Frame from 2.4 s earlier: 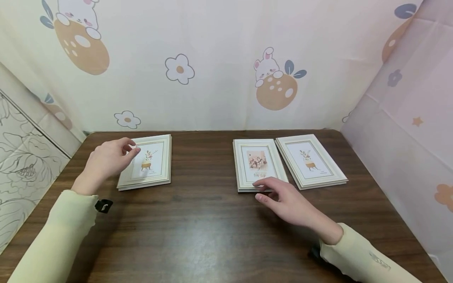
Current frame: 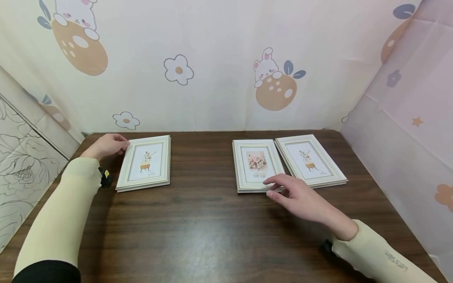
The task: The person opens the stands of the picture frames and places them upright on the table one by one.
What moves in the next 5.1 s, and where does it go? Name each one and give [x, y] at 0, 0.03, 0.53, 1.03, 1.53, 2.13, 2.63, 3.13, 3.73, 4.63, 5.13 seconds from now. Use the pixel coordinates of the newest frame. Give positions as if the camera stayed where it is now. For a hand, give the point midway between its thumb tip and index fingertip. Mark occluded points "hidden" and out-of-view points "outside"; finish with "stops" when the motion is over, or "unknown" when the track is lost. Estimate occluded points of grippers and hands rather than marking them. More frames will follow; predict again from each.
white picture frame with potted plant print: [145, 162] [145, 162] [145, 162] [145, 164] [145, 164] [145, 161] [143, 158] [142, 157] [141, 158] [146, 157] [158, 161]
left hand: [133, 143] [133, 144] [132, 148] [133, 150] [133, 143] [131, 136] [127, 131] [124, 127] [117, 127] [120, 126] [135, 124]
right hand: [273, 189] [273, 189] [273, 190] [273, 190] [279, 184] [286, 177] [281, 183] [277, 189] [276, 191] [274, 186] [264, 191]

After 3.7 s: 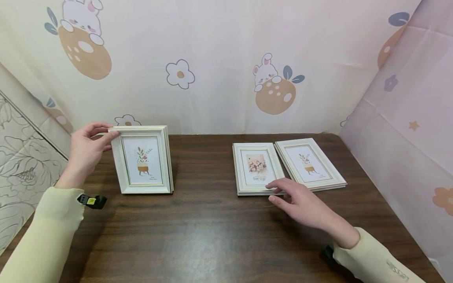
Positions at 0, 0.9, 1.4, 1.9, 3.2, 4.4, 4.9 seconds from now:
white picture frame with potted plant print: [142, 160] [148, 158] [159, 162] [168, 169] [175, 183] stops
left hand: [120, 129] [123, 128] [137, 127] [150, 129] [166, 135] stops
right hand: [275, 193] [273, 187] [264, 192] [252, 194] [212, 185] [200, 184] [204, 182]

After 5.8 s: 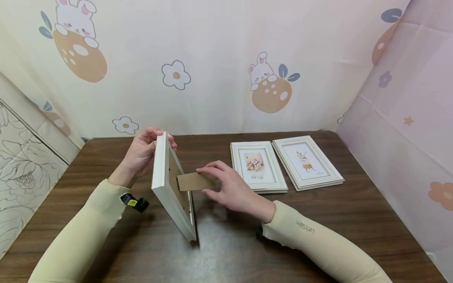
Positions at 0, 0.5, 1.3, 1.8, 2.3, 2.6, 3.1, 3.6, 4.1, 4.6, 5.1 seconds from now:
white picture frame with potted plant print: [173, 186] [176, 185] [170, 180] [164, 177] [156, 176] [150, 169] [145, 164] [139, 156] [135, 148] stops
left hand: [166, 138] [161, 138] [150, 142] [140, 144] [130, 144] [121, 139] [118, 133] [113, 125] [106, 122] [106, 124] [98, 130]
right hand: [206, 183] [216, 179] [252, 177] [268, 178] [278, 173] [277, 175] [278, 176] [278, 177] [278, 177] [277, 177] [283, 172]

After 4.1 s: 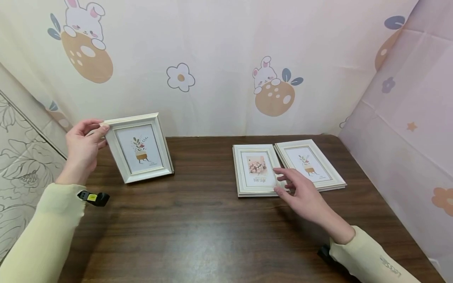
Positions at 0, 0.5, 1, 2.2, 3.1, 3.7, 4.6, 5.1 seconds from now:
left hand: [111, 123] [111, 125] [103, 130] [187, 155] [218, 148] [236, 147] [245, 151] [246, 149]
right hand: [281, 179] [280, 179] [286, 174] [299, 165] [284, 191] [277, 202] [279, 199] [288, 190]

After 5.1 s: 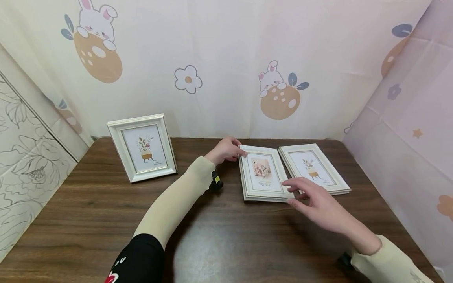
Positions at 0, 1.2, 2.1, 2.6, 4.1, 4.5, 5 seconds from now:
white picture frame with pink bouquet print: [264, 172] [262, 173] [258, 172] [248, 169] [222, 188] stops
left hand: [251, 151] [250, 145] [241, 138] [228, 134] [210, 139] stops
right hand: [293, 193] [315, 173] [303, 185] [294, 194] [256, 196] [248, 190] [244, 190]

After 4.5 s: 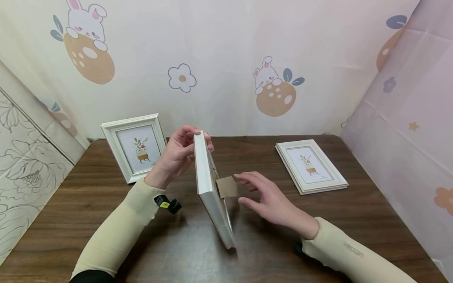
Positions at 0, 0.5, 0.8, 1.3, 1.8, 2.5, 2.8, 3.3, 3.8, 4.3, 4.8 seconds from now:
white picture frame with pink bouquet print: [214, 189] [216, 190] [214, 191] [211, 191] [212, 191] [212, 191] [213, 191] [209, 189] [209, 186] [213, 175] [216, 164]
left hand: [204, 139] [206, 140] [205, 139] [205, 140] [206, 140] [208, 140] [209, 140] [204, 139] [202, 138] [197, 132] [198, 128]
right hand: [244, 189] [241, 188] [245, 187] [253, 185] [259, 183] [261, 181] [261, 181] [258, 182] [263, 182] [273, 189] [275, 195]

